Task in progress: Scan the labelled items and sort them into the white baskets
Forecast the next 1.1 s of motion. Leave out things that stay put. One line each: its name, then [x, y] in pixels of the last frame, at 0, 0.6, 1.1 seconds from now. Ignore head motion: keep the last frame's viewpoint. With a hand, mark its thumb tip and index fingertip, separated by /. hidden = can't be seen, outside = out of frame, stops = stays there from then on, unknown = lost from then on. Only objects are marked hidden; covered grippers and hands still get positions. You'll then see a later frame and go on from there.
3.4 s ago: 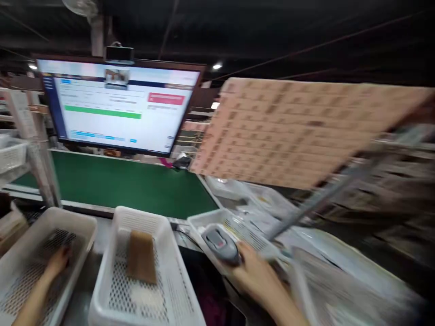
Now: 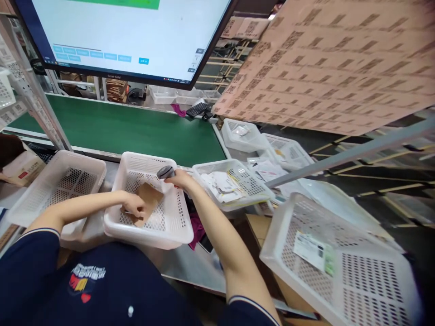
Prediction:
grey handheld barcode scanner: [167, 173] [165, 180] [173, 179]
right hand: [164, 181]/[169, 181] [165, 190]/[170, 187] [173, 189]/[175, 189]

